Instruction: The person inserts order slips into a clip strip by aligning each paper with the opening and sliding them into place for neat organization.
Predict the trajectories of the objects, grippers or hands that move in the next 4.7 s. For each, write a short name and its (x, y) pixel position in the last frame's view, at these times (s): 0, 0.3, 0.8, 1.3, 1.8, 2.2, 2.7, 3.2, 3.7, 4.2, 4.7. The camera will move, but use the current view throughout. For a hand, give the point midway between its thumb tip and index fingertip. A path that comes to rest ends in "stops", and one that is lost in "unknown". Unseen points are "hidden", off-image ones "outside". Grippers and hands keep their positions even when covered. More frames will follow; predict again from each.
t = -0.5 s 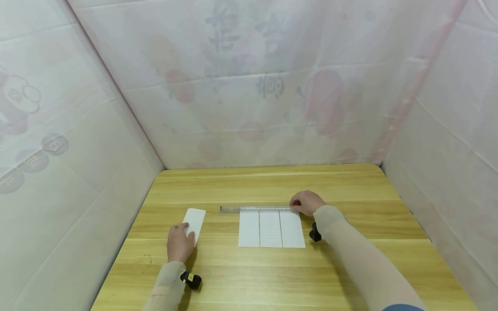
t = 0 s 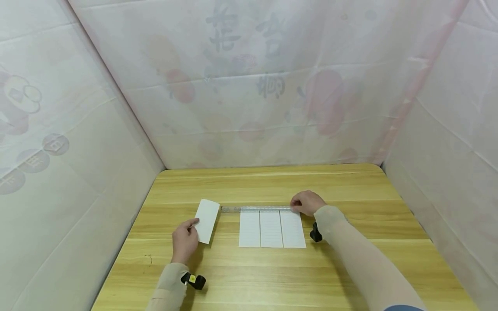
white paper order slip: (206, 221) (215, 222) (223, 226) (228, 231) stops
left hand: (201, 225) (211, 226) (221, 230) (226, 235) (227, 235) (227, 234) stops

